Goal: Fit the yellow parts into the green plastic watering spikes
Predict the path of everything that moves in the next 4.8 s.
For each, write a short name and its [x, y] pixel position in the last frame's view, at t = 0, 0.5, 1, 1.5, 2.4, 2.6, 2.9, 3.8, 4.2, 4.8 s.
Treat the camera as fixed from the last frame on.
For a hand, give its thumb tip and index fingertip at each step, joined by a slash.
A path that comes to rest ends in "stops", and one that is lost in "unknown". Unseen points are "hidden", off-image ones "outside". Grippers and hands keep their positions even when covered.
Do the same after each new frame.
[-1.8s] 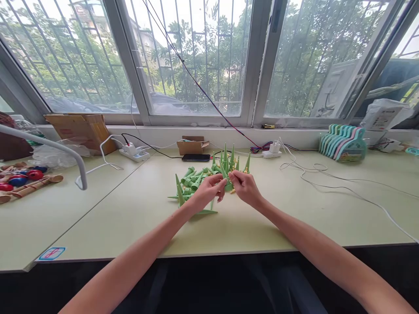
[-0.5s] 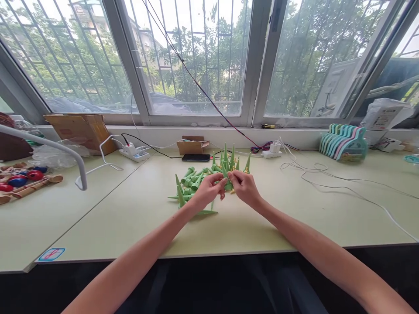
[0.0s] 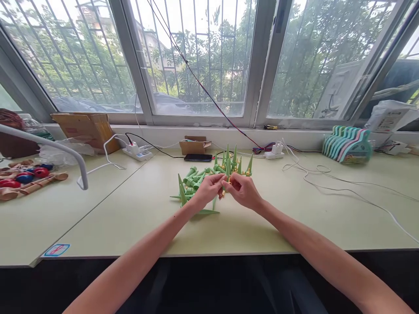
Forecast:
green plastic watering spike: [228, 173] [228, 173] [228, 172] [228, 190] hidden hidden hidden hidden hidden [227, 188]
left hand: [230, 179]/[225, 188] [230, 180]/[225, 190] [230, 179]/[227, 186] [230, 192]/[226, 193] [235, 191]/[224, 200] [235, 192]/[225, 200] [236, 193]/[225, 200] [233, 189]/[229, 196] stops
right hand: [224, 183]/[235, 188] [224, 186]/[235, 190] [224, 183]/[236, 188] [238, 170]/[243, 182] [240, 189]/[243, 191] [241, 191]/[242, 193] [241, 192]/[244, 195] [235, 177]/[236, 180] [233, 179]/[233, 182] [231, 179]/[231, 183]

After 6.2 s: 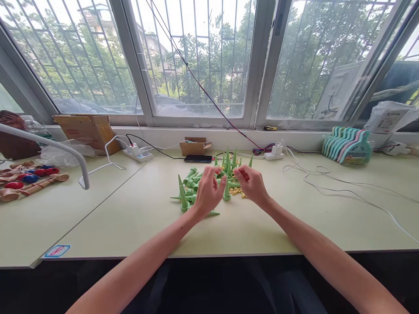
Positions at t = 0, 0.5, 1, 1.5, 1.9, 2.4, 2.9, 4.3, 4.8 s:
green plastic watering spike: [227, 190] [227, 189] [225, 186] [221, 184] stops
left hand: [226, 178]/[223, 174] [231, 189]/[229, 180] [231, 189]/[230, 193] [228, 178]/[225, 184] [226, 176]/[223, 183] [223, 173]/[220, 178] stops
right hand: [235, 171]/[238, 178] [233, 173]/[237, 180] [232, 174]/[232, 181] [231, 177]/[230, 180] [230, 179]/[230, 185] [230, 178]/[232, 187] [229, 179]/[231, 187] [227, 182]/[230, 188] [226, 183]/[228, 188]

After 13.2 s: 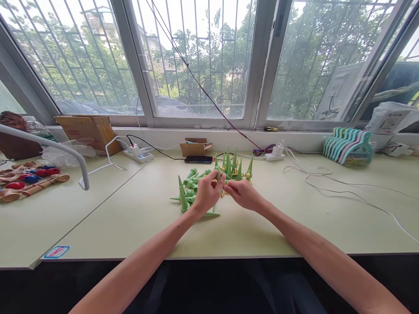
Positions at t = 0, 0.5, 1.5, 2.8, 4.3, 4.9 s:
left hand: [226, 177]/[222, 184] [226, 177]/[223, 184] [226, 176]/[216, 186] [229, 185]/[227, 182] [229, 180]/[227, 182] [229, 176]/[224, 188]
right hand: [225, 187]/[236, 195] [225, 186]/[236, 195] [226, 184]/[238, 196] [221, 194]/[229, 198] [221, 193]/[235, 198] [227, 180]/[229, 187]

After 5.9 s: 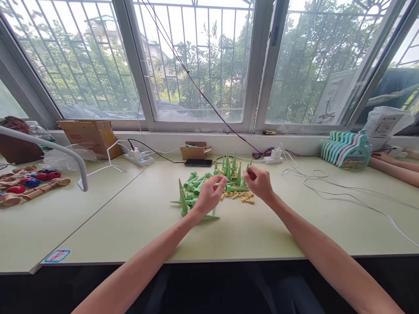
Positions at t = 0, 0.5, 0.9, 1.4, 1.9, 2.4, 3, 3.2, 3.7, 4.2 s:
left hand: [227, 180]/[228, 185] [230, 183]/[229, 188] [230, 190]/[230, 188] [230, 195]/[231, 189] [230, 197]/[232, 189] [233, 203]/[234, 190] [234, 203]/[234, 189] [234, 203]/[234, 189] [234, 203]/[234, 189] [225, 185]/[227, 183]
right hand: [244, 172]/[251, 180] [245, 176]/[253, 180] [239, 178]/[241, 181] [238, 180]/[239, 185] [237, 181]/[237, 185] [236, 181]/[237, 185] [238, 176]/[240, 182] [237, 179]/[238, 184] [239, 175]/[236, 171] [227, 188]/[227, 193]

